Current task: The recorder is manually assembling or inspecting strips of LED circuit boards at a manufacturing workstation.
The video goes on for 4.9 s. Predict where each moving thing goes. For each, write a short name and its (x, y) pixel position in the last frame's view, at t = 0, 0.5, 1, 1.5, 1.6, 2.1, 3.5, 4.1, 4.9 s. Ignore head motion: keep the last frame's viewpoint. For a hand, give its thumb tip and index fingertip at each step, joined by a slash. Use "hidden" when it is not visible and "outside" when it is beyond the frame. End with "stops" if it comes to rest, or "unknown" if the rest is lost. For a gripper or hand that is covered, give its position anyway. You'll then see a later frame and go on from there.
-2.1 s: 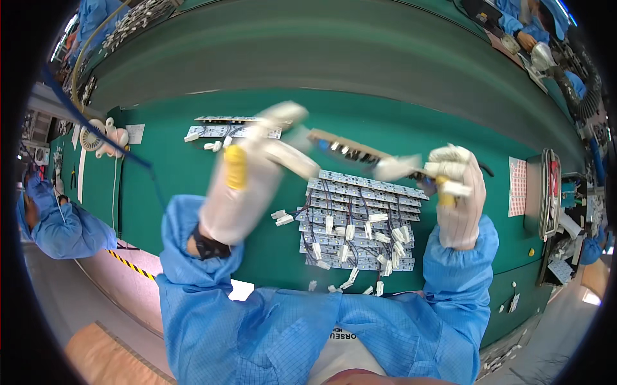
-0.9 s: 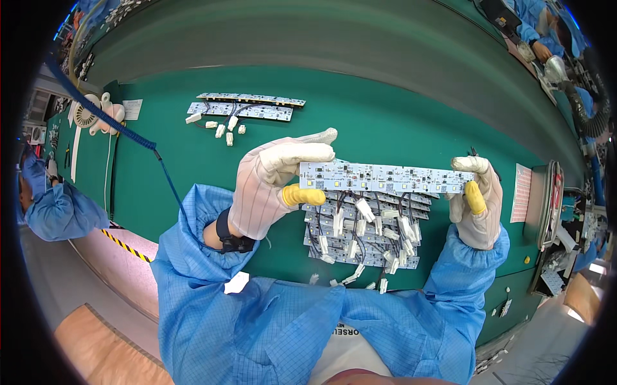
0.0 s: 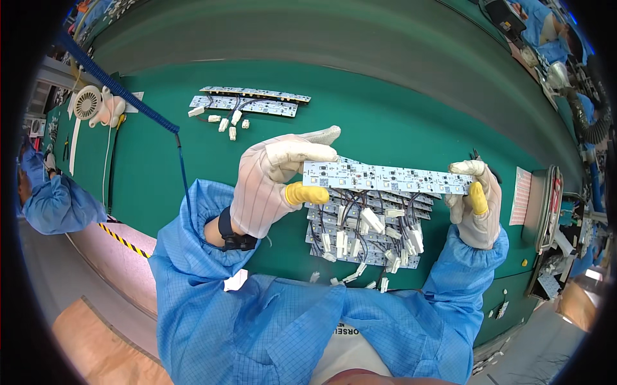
LED circuit board strip with wires: (390, 179) (392, 183) (384, 182) (375, 176) (377, 174) (374, 172) (382, 170) (384, 163) (376, 156)
left hand: (325, 209)/(333, 153) (327, 210)/(334, 155) (321, 197)/(325, 142) (311, 171)/(309, 120) (315, 165)/(312, 120) (315, 179)/(308, 127) (320, 170)/(319, 124) (314, 162)/(320, 143) (320, 143)/(323, 124)
right hand: (481, 194)/(459, 165) (477, 189)/(466, 166) (476, 199)/(464, 172) (482, 208)/(459, 172) (488, 215)/(455, 175) (478, 197)/(457, 167) (478, 201)/(457, 165) (480, 176)/(454, 161) (469, 188)/(451, 165)

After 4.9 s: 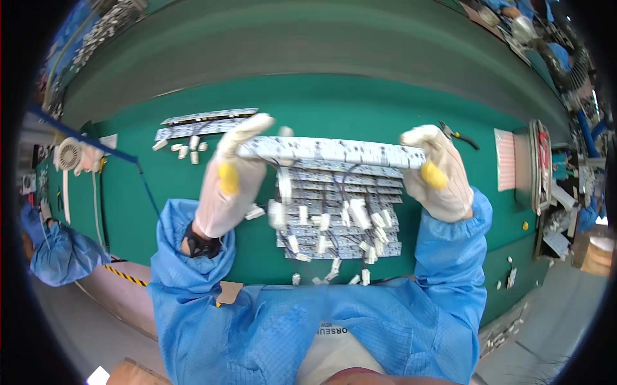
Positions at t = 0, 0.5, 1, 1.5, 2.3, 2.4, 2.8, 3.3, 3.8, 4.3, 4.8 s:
LED circuit board strip with wires: (333, 150) (215, 104) stops
LED circuit board strip with wires: hidden (345, 168) (347, 163) (352, 165) (341, 167) (339, 165) (339, 175) (334, 185) stops
black and yellow cutting pliers: (453, 136) (453, 136) (453, 136) (453, 136) (453, 136) (453, 136) (453, 136) (386, 164) (345, 180) (324, 170) (396, 120)
left hand: (266, 150)/(270, 131) (158, 108)/(168, 90) (253, 148)/(298, 133) (289, 203)/(290, 151) (267, 204)/(276, 148) (264, 193)/(279, 150) (269, 183)/(286, 150) (288, 200)/(294, 161) (289, 202)/(297, 163) (290, 196)/(293, 162) (279, 189)/(288, 155)
right hand: (426, 163)/(408, 143) (395, 178)/(396, 133) (404, 169)/(408, 159) (424, 159)/(415, 134) (448, 166)/(420, 141) (448, 171)/(420, 145) (448, 173)/(477, 138) (395, 183)/(396, 150) (356, 202)/(358, 167) (339, 189)/(337, 145) (405, 144)/(407, 116)

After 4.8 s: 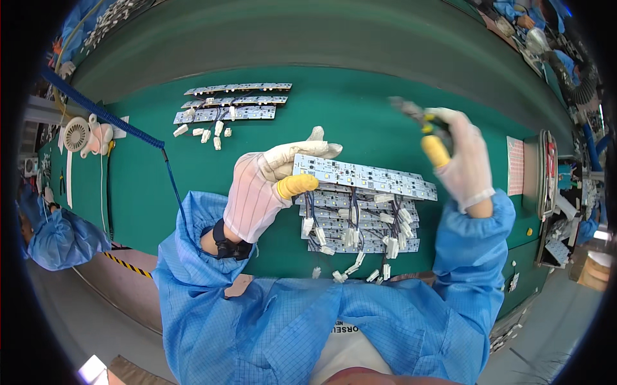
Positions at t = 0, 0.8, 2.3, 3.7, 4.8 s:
LED circuit board strip with wires: (366, 178) (380, 158) (368, 156) (363, 151) (370, 149)
black and yellow cutting pliers: (424, 120) hidden (476, 141) stops
left hand: (321, 179)/(328, 145) (322, 190)/(326, 139) (289, 166)/(288, 113) (292, 133)/(289, 103) (274, 128)/(299, 124)
right hand: (433, 145)/(438, 118) (462, 155)/(448, 133) (477, 179)/(441, 141) (451, 181)/(432, 150) (461, 151)/(437, 160)

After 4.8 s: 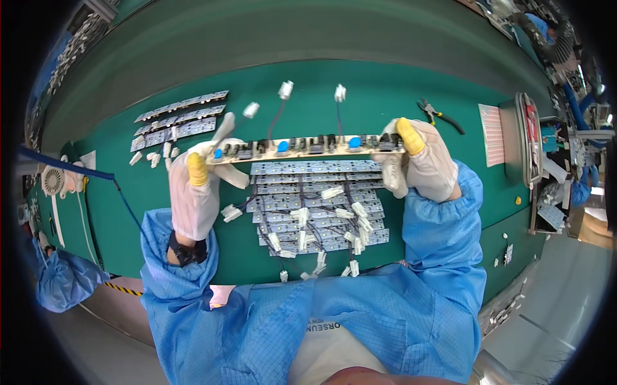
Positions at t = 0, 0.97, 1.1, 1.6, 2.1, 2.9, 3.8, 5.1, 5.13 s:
LED circuit board strip with wires: (305, 147) (182, 100) stops
LED circuit board strip with wires: (316, 167) (321, 165) (323, 179) (296, 189) (311, 161) (305, 163) (301, 154) stops
left hand: (195, 152)/(231, 136) (195, 128)/(197, 102) (209, 172)/(243, 123) (172, 168)/(232, 121) (249, 209)/(247, 156) (215, 199)/(218, 144) (209, 187)/(211, 136) (219, 150)/(217, 124) (218, 152)/(216, 125)
right hand: (406, 131)/(385, 144) (375, 174)/(371, 153) (405, 162)/(399, 135) (394, 161)/(377, 136) (405, 139)/(389, 118) (405, 153)/(388, 128) (410, 150)/(384, 123) (402, 162)/(373, 131) (399, 157)/(373, 129)

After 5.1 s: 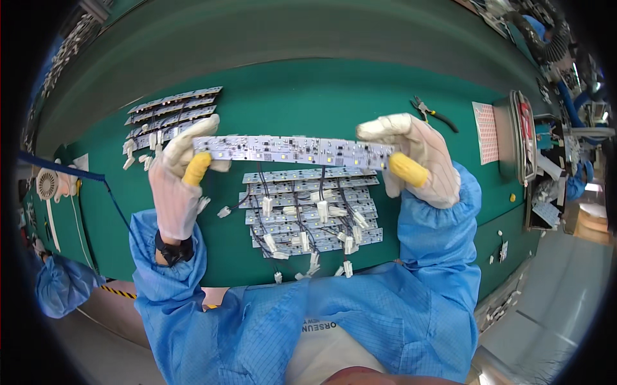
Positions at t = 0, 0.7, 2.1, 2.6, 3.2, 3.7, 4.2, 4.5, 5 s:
LED circuit board strip with wires: (308, 175) (308, 175) (308, 175) (304, 171) (310, 176) (300, 185) (301, 169) (299, 156) (305, 155)
bunch of LED circuit boards: (168, 119) (168, 119) (156, 48) (120, 60) stops
left hand: (211, 150)/(209, 123) (204, 152)/(213, 131) (148, 73)/(137, 63) (218, 138)/(216, 89) (224, 149)/(221, 115) (223, 141)/(223, 114) (206, 140)/(218, 110) (207, 157)/(257, 133) (241, 172)/(260, 147)
right hand: (397, 156)/(369, 127) (386, 147)/(381, 136) (371, 146)/(357, 125) (357, 167)/(349, 154) (364, 171)/(349, 155) (355, 185)/(315, 167) (362, 175)/(347, 163) (352, 182)/(350, 143) (370, 132)/(401, 89)

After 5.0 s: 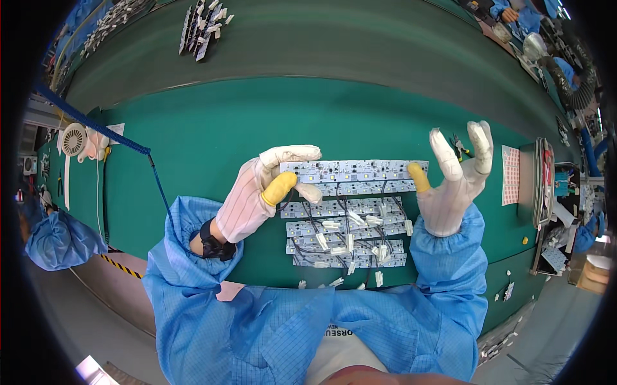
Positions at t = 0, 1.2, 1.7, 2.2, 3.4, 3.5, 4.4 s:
LED circuit board strip with wires: (354, 171) (354, 174) (358, 181) (354, 181) (343, 183) (342, 183) (349, 176)
left hand: (296, 176)/(313, 156) (294, 205)/(294, 161) (291, 217)/(293, 165) (282, 218)/(287, 160) (256, 191)/(257, 136) (253, 187)/(254, 132) (279, 209)/(281, 152)
right hand: (413, 160)/(448, 128) (452, 181)/(426, 150) (447, 176)/(435, 150) (460, 189)/(438, 155) (432, 202)/(422, 169) (435, 208)/(421, 169) (448, 183)/(425, 150)

